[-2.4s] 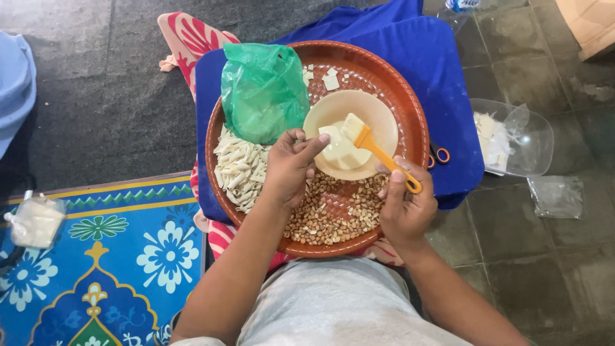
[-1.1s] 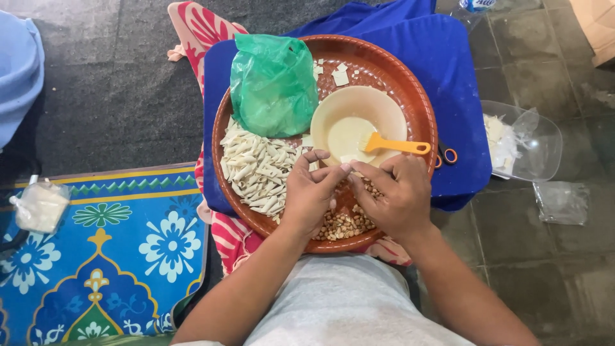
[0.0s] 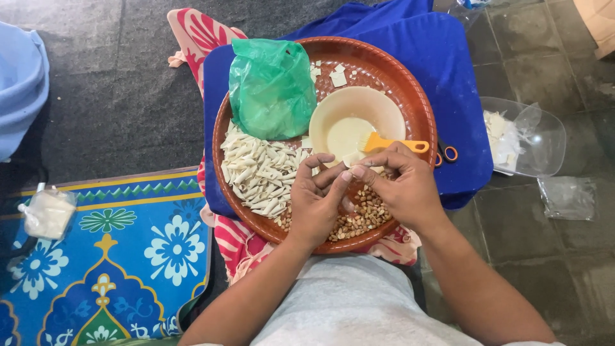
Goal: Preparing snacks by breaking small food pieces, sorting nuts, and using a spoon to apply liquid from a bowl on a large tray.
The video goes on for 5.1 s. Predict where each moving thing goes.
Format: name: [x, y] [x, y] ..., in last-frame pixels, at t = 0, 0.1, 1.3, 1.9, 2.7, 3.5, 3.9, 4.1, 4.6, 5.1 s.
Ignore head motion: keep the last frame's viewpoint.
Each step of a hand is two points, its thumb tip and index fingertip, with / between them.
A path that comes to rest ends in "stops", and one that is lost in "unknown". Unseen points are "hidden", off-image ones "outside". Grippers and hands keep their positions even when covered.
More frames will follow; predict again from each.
left hand: [346, 175]/[331, 161] [346, 175]/[331, 161] [339, 170]/[329, 163] [340, 168]/[326, 157] [347, 171]/[318, 156] [344, 175]/[318, 154] [341, 173]/[319, 157] [339, 170]/[317, 156] [347, 175]/[324, 159] [342, 165]/[313, 141]
right hand: [355, 172]/[359, 165] [355, 172]/[359, 164] [353, 177]/[359, 167] [354, 173]/[357, 165] [356, 174]/[357, 169] [360, 177]/[353, 168] [364, 177]/[354, 168] [366, 175]/[356, 166] [369, 177]/[358, 169] [382, 177]/[376, 166]

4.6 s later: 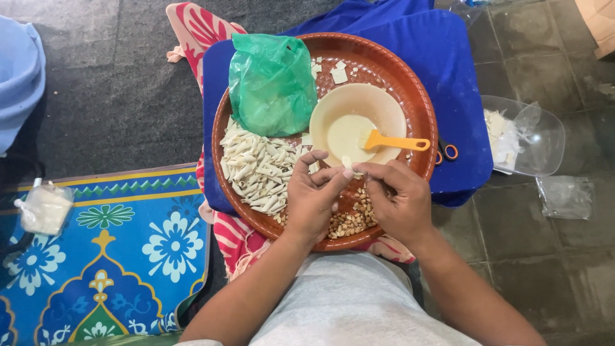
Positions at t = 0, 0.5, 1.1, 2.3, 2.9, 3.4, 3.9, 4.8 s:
small square dough wrapper: [348, 164] [342, 155] [251, 47] hidden hidden hidden hidden hidden
left hand: [347, 173]/[324, 156] [342, 162]/[312, 138] [247, 56]/[219, 35] [250, 186]/[247, 171] [249, 184]/[248, 174] [252, 173]/[246, 168] [298, 214]/[294, 207] [339, 220]/[331, 216]
right hand: [369, 175]/[359, 167] [382, 175]/[376, 164] [389, 181]/[387, 168] [376, 183]/[370, 183] [359, 191]/[354, 186] [355, 194]/[352, 187] [349, 196]/[351, 190] [347, 212]/[345, 184]

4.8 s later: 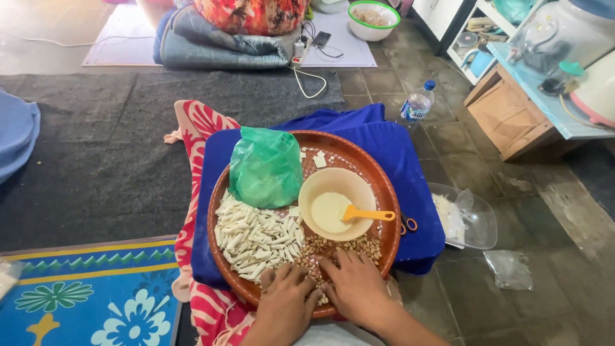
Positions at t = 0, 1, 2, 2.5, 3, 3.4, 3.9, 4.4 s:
green plastic bag: [265, 168] [277, 178] [274, 177] [273, 173] [274, 173] [274, 173] [275, 172] [268, 173]
left hand: [319, 291]/[311, 288] [281, 162]/[265, 153] [268, 164]/[264, 163] [276, 168]/[276, 167] [272, 172]/[268, 176] [268, 179]/[280, 173] [277, 178]/[284, 159] [259, 142]/[270, 106]
right hand: [326, 284]/[323, 257] [325, 297]/[323, 287] [320, 289]/[318, 275] [324, 276]/[319, 270] [324, 276]/[320, 270] [323, 280]/[320, 270] [321, 283]/[319, 272] [323, 292]/[319, 283]

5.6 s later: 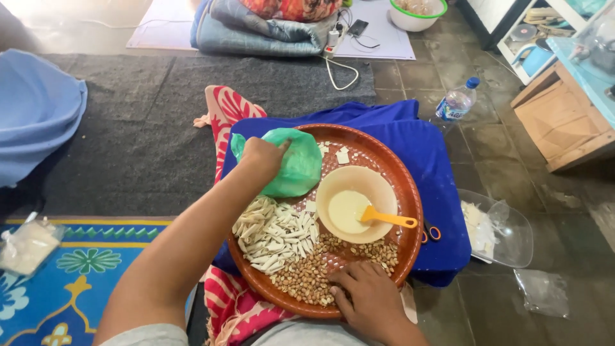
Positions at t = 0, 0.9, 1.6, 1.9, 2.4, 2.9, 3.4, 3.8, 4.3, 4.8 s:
left hand: [272, 157]/[288, 138] [298, 151]/[302, 128] [289, 170]/[292, 169] [297, 165]/[294, 166] [294, 154]/[292, 155] [286, 152]/[285, 154] [284, 149]/[282, 151] [287, 153]/[284, 154] [281, 152]/[280, 151] [287, 154]/[287, 154]

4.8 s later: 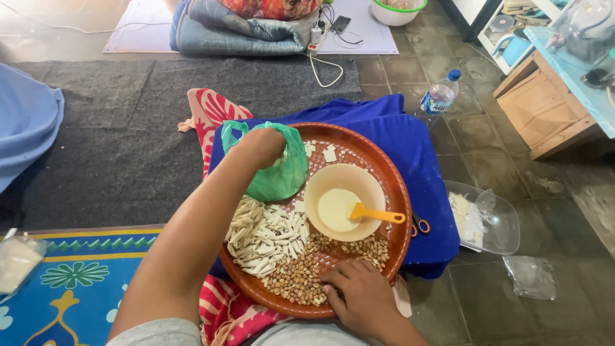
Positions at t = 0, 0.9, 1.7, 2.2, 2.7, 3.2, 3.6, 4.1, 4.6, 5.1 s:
small square dough wrapper: hidden hidden [277, 149] [279, 147] [305, 140] [291, 212] [310, 260] [316, 256] [316, 247] [313, 199]
left hand: [274, 153]/[274, 152] [266, 144]/[277, 137] [270, 150]/[271, 145] [283, 150]/[281, 146] [306, 142]/[302, 136] [288, 219]/[290, 210] [305, 266]/[305, 259] [314, 264]/[315, 257] [313, 251]/[310, 246] [310, 205]/[307, 200]
right hand: [328, 288]/[325, 280] [327, 288]/[325, 280] [324, 289]/[322, 276] [323, 291]/[325, 281] [318, 291]/[322, 283] [322, 279]/[322, 274] [316, 273]/[320, 262] [320, 262]/[317, 252] [355, 239]/[369, 241] [367, 212]/[371, 203]

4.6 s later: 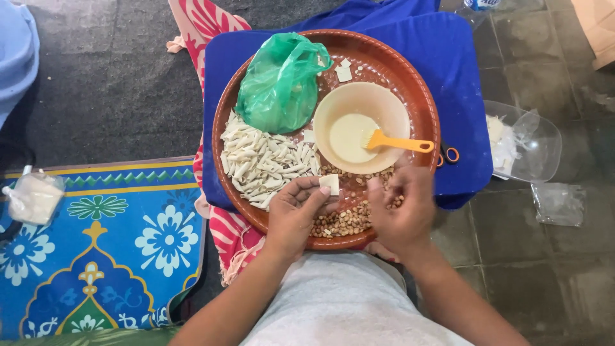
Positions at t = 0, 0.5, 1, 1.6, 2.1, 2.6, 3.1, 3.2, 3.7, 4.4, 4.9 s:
small square dough wrapper: [330, 185] [325, 130] [338, 113] [350, 117] [355, 119] [344, 106] [355, 122] [356, 121] [354, 127] [361, 151] [361, 156]
left hand: [326, 189]/[323, 183] [322, 137]/[319, 131] [331, 118]/[327, 101] [343, 120]/[330, 98] [348, 121]/[336, 104] [338, 107]/[324, 90] [354, 124]/[337, 108] [352, 123]/[335, 107] [350, 127]/[335, 112] [357, 161]/[345, 149] [350, 166]/[342, 141]
right hand: [375, 177]/[392, 180] [391, 144]/[396, 134] [417, 152]/[406, 138] [411, 164]/[407, 145] [401, 165]/[397, 146] [407, 178]/[403, 158] [406, 172]/[406, 151] [414, 170]/[414, 147] [404, 159]/[403, 139] [361, 170]/[362, 158] [363, 164]/[366, 158]

